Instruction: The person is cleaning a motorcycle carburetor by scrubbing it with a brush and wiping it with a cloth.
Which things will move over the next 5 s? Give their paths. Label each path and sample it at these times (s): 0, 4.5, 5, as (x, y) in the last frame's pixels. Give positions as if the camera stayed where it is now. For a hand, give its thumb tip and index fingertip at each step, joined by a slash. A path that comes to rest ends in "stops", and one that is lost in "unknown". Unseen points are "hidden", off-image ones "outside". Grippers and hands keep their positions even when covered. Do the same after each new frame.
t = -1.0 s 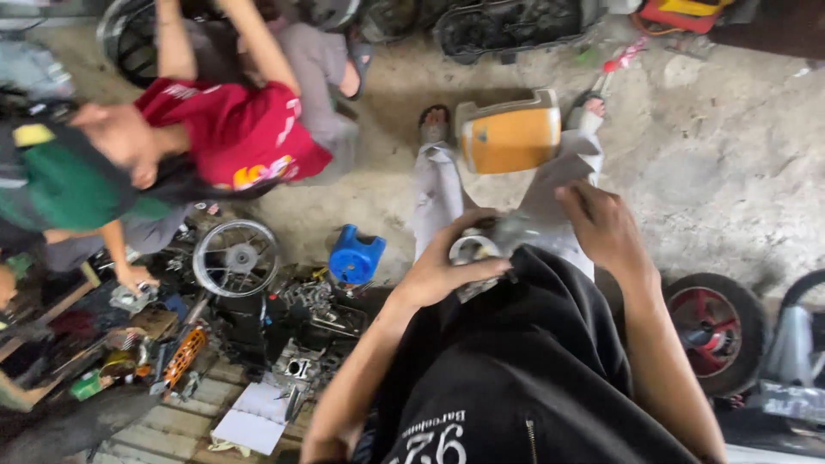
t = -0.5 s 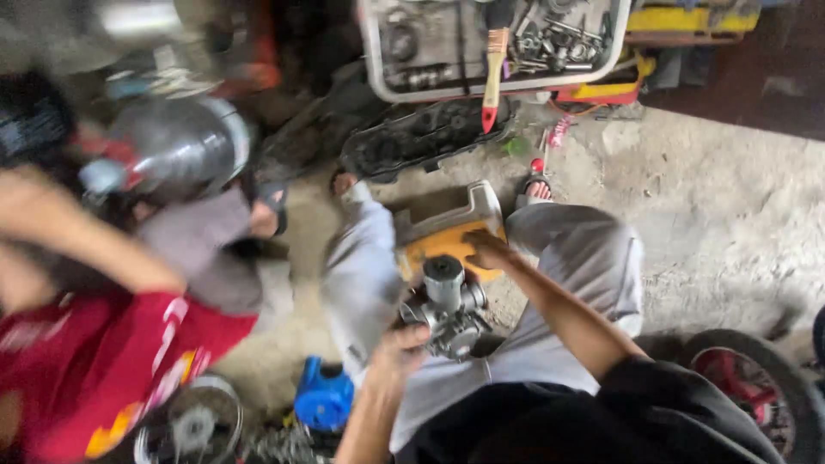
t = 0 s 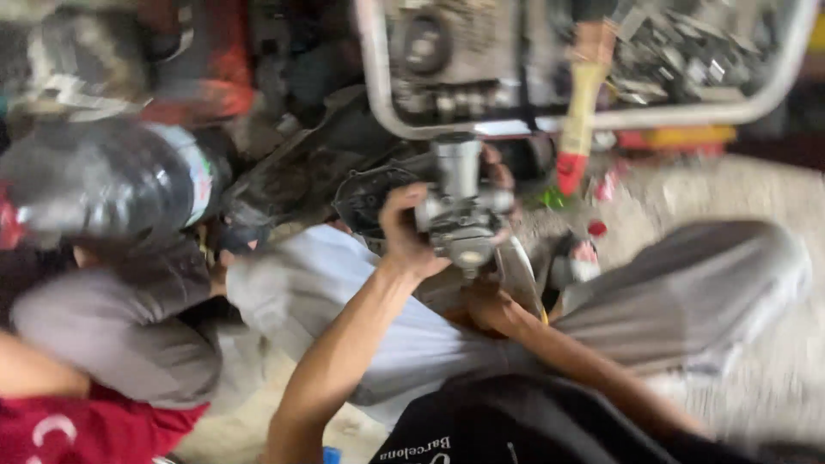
silver metal carburetor: (462, 213) (409, 248) outside
left hand: (423, 201)/(491, 154) (240, 330)/(264, 302) outside
right hand: (456, 307)/(464, 300) (433, 91)/(420, 94) outside/(31, 218)

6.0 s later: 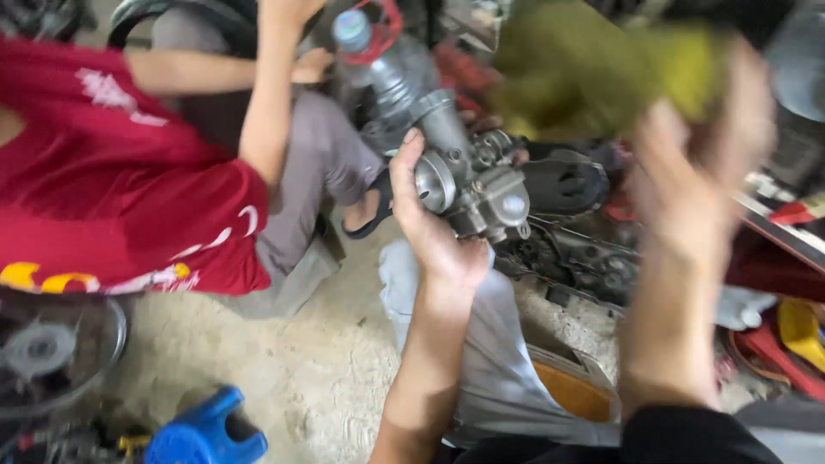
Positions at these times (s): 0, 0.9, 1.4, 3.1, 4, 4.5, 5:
silver metal carburetor: (467, 174) outside outside outside outside outside outside
yellow cloth with black trim: (599, 75) outside outside outside outside outside outside
left hand: (419, 139)/(459, 121) outside outside outside outside outside outside
right hand: (661, 97)/(718, 40) outside outside outside outside outside outside

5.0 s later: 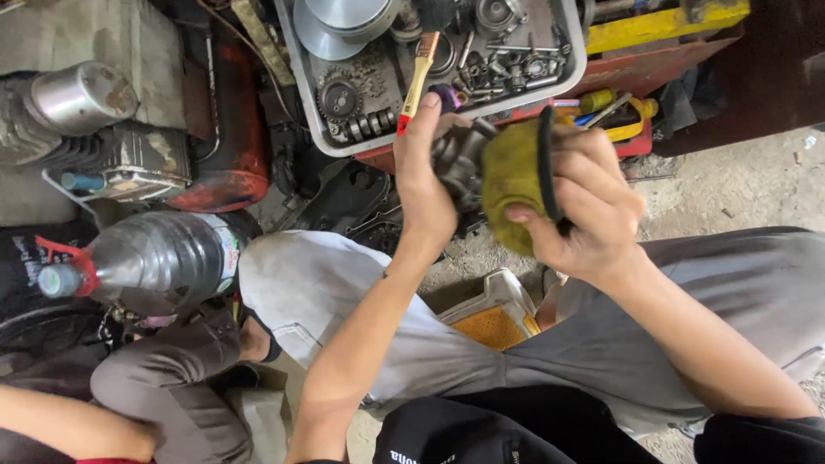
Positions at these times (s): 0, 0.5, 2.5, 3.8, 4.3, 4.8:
silver metal carburetor: (462, 165) (461, 147) hidden (399, 100) (357, 150) (404, 107)
yellow cloth with black trim: (520, 178) (487, 193) (530, 236) (478, 193) (513, 162) (478, 208)
left hand: (429, 106)/(452, 120) (433, 129)/(485, 156) unknown
right hand: (516, 207)/(538, 203) (493, 250)/(502, 207) (532, 172)/(534, 182) (475, 161)/(472, 131) (522, 145)/(476, 117) (491, 172)/(486, 163)

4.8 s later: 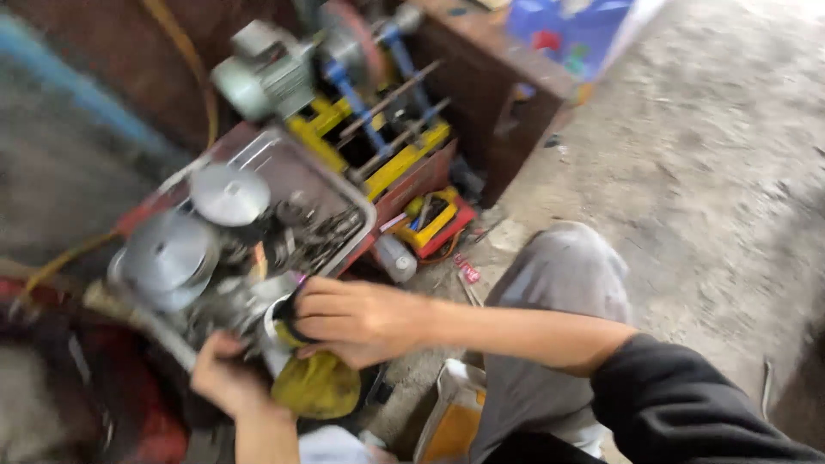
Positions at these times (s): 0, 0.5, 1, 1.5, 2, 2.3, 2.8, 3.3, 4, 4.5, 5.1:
silver metal carburetor: (251, 316) (265, 316) (266, 315) (271, 314) (307, 311) (286, 303) (275, 307) (301, 348) (299, 267) (346, 189) (372, 196)
yellow cloth with black trim: (313, 374) (320, 346) (330, 344) (338, 337) (351, 360) (321, 307) (325, 305) (375, 371) (368, 327) (417, 257) (431, 275)
left hand: (235, 344)/(232, 344) (264, 341)/(251, 342) (274, 334)/(248, 297) (255, 329)/(252, 324) (330, 332)/(273, 295) (264, 327)/(248, 301) (254, 325)/(250, 313) (321, 382)/(266, 327) (276, 285)/(268, 274) (359, 197)/(335, 173) (387, 227)/(361, 156)
right hand: (305, 345)/(302, 339) (305, 314)/(303, 312) (306, 304)/(306, 313) (325, 312)/(320, 319) (294, 285)/(292, 299) (312, 317)/(311, 324) (333, 297)/(313, 303) (312, 290)/(324, 314) (338, 263)/(324, 271) (392, 196)/(395, 195) (409, 211)/(398, 212)

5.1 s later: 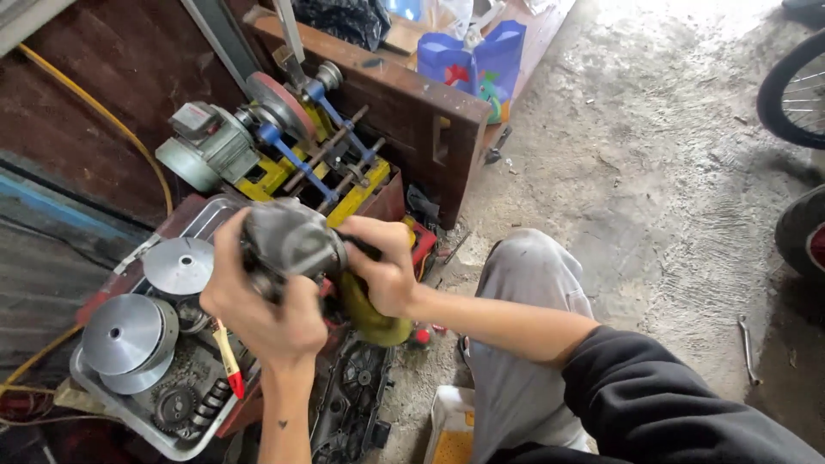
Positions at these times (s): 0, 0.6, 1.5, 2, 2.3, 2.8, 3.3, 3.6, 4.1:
silver metal carburetor: (291, 247) (271, 250) (235, 357) (254, 365) (223, 376) (237, 376) (233, 375) (220, 396) (172, 435)
yellow cloth with black trim: (371, 307) (349, 294) (308, 383) (288, 365) (312, 401) (253, 392) (230, 404) (342, 459) hidden
left hand: (311, 273)/(275, 215) (258, 273)/(264, 265) (240, 380)/(212, 346) (232, 379)/(233, 370) (235, 405)/(204, 359) (217, 404)/(207, 421) (212, 390)/(204, 393) (242, 431)/(177, 372) outside/(160, 423)
right hand: (340, 252)/(330, 255) (335, 270)/(340, 279) (285, 325)/(291, 339) (312, 367)/(303, 361) (283, 333)/(305, 354) (287, 389)/(269, 390) (277, 387)/(277, 384) (299, 347)/(313, 338) unknown

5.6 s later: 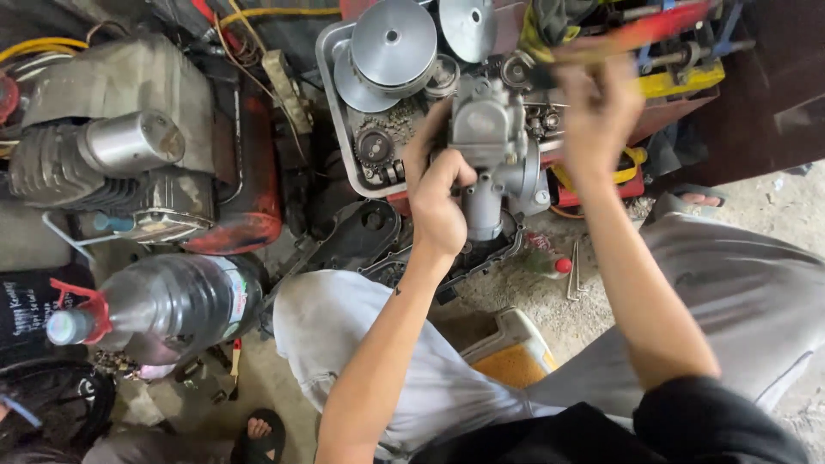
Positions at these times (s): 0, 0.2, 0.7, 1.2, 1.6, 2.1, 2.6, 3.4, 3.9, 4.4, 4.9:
silver metal carburetor: (492, 152) (509, 157) (529, 170) (514, 170) (526, 168) (518, 169) (526, 177) (535, 178) (544, 174) stops
paintbrush with red-tipped handle: (606, 44) (707, 42) (671, 73) (673, 64) (682, 46) (679, 58) (677, 53) (670, 70) (701, 49) (711, 52) (710, 66)
left hand: (464, 165)/(466, 109) (483, 168)/(496, 119) (503, 185)/(516, 146) (491, 185)/(502, 131) (510, 183)/(511, 122) (495, 183)/(502, 118) (500, 196)/(486, 90) (543, 196)/(472, 115) (549, 200)/(476, 117) (542, 201)/(478, 115) (545, 200)/(473, 110)
right hand: (566, 68)/(560, 60) (677, 55)/(673, 36) (608, 90)/(632, 59) (595, 95)/(605, 74) (585, 85)/(603, 63) (584, 103)/(594, 86) (587, 94)/(599, 71) (574, 117)/(595, 84) (590, 101)/(609, 80) (591, 103)/(614, 73) (612, 102)/(631, 75)

